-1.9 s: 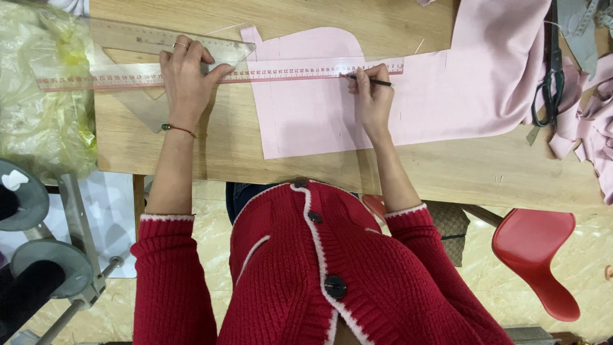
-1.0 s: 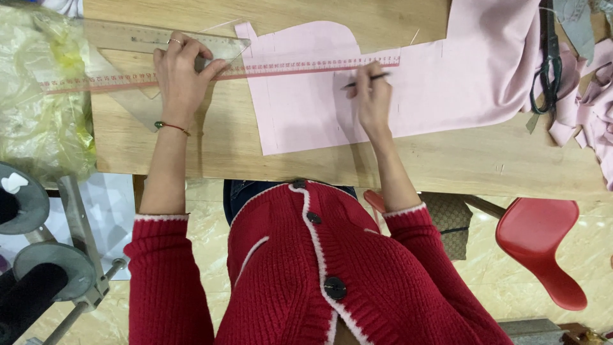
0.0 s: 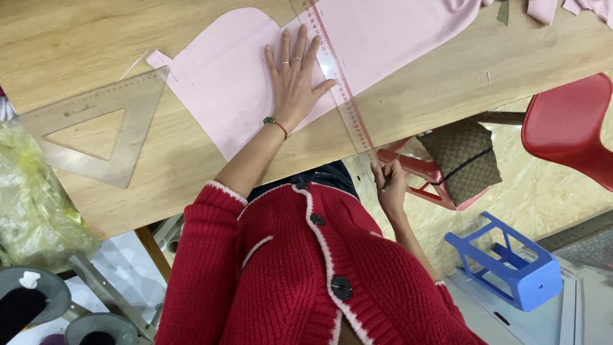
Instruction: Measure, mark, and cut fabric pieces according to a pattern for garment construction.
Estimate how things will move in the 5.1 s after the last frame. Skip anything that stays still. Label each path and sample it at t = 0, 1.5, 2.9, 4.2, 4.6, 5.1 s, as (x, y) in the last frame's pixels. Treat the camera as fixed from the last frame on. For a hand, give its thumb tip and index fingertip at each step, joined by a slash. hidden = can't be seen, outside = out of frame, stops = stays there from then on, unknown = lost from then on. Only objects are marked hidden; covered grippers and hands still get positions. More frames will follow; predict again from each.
long clear ruler with red scale: (324, 56) (334, 75) (262, 84) (277, 112) (264, 87) (355, 120)
black pen: (387, 179) (380, 97) (334, 187) (311, 134) (321, 186) (420, 176)
left hand: (336, 80)/(316, 36) (342, 87)/(315, 38) (278, 112)/(246, 61) (283, 117)/(244, 61) (283, 116)/(243, 54) (298, 115)/(271, 73)
right hand: (376, 163)/(391, 179) (370, 93)/(366, 99) (325, 181)/(331, 173) (298, 129)/(295, 126) (314, 183)/(319, 167) (417, 171)/(419, 154)

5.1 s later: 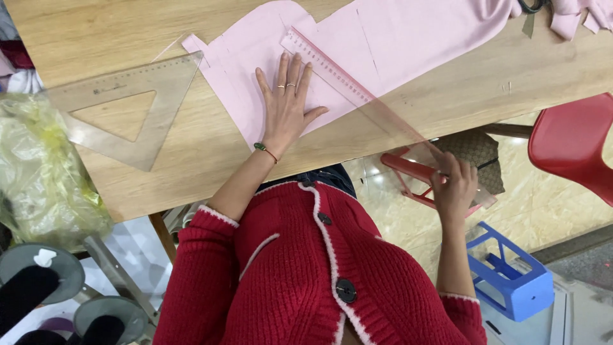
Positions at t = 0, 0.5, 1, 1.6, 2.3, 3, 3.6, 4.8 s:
long clear ruler with red scale: (385, 117) (392, 106) (394, 106) (393, 106) (393, 106) (396, 109) stops
black pen: (443, 176) (448, 147) stops
right hand: (440, 172)/(444, 155) (453, 152)/(455, 132) (450, 150)/(453, 130) stops

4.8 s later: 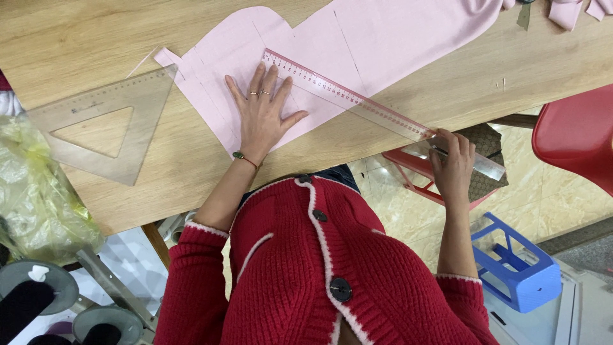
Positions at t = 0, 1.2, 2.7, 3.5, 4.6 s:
long clear ruler with red scale: (381, 114) (381, 114) (375, 117) (369, 122) (315, 161)
black pen: (438, 149) (438, 149) (280, 48) (423, 143) (350, 200)
left hand: (310, 111)/(290, 81) (312, 114)/(291, 82) (311, 119)/(287, 77) (307, 120)/(288, 79) (289, 117)/(273, 85)
right hand: (435, 152)/(439, 132) (434, 152)/(440, 131) (268, 44)/(275, 52) (412, 139)/(421, 142) (336, 200)/(338, 204)

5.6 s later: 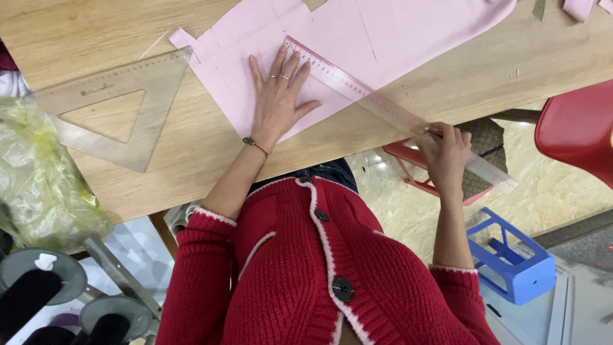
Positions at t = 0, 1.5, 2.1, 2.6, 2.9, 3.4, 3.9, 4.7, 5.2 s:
long clear ruler with red scale: (395, 114) (398, 102) (394, 105) (397, 106) (395, 103) (399, 101) (396, 101) (390, 102) (390, 102)
black pen: (436, 132) (437, 117) (364, 54) (308, 38) (332, 48) (429, 84) (401, 77) (358, 53) (370, 61)
left hand: (324, 102)/(308, 64) (325, 99)/(311, 62) (324, 101)/(307, 64) (335, 112)/(322, 62) (341, 120)/(330, 70) stops
right hand: (418, 141)/(432, 129) (424, 119)/(431, 106) (363, 51)/(350, 52) (307, 38)/(297, 35) (321, 50)/(315, 50) (424, 80)/(413, 84) (396, 71)/(391, 80) (348, 52)/(345, 60) (366, 61)/(357, 60)

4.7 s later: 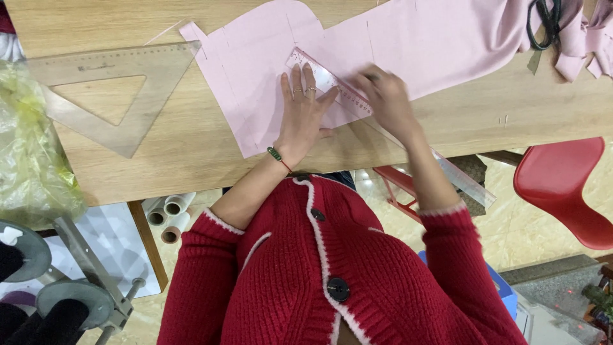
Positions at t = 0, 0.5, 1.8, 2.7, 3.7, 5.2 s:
long clear ruler with red scale: (389, 128) (389, 128) (386, 137) (387, 140) (390, 142) (394, 146)
black pen: (367, 78) (377, 87) (316, 59) (353, 81) (376, 102) (319, 81)
left hand: (338, 136)/(336, 86) (338, 137)/(337, 87) (330, 146)/(314, 115) (327, 158)/(326, 110) (322, 151)/(324, 114) (297, 143)/(301, 109)
right hand: (358, 75)/(353, 82) (374, 87)/(365, 85) (312, 52)/(315, 58) (352, 74)/(350, 79) (374, 91)/(371, 97) (318, 79)/(318, 79)

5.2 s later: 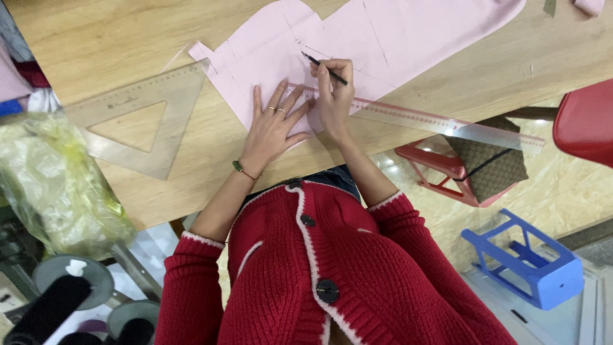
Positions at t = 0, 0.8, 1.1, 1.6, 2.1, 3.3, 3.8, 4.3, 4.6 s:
black pen: (325, 68) (317, 57) (314, 56) (315, 57) (314, 55) (361, 75) (342, 72) (357, 74) (346, 72)
left hand: (314, 135)/(313, 101) (301, 68)/(299, 34) (304, 70)/(290, 20) (305, 69)/(289, 20) (305, 70)/(289, 20) (308, 71)/(290, 20) (327, 80)/(314, 37) (328, 77)/(305, 31) (334, 87)/(324, 43)
right hand: (324, 66)/(324, 67) (315, 53)/(313, 57) (313, 51)/(312, 55) (315, 52)/(313, 58) (314, 51)/(313, 56) (360, 68)/(357, 74) (343, 66)/(342, 71) (357, 67)/(353, 73) (347, 67)/(346, 73)

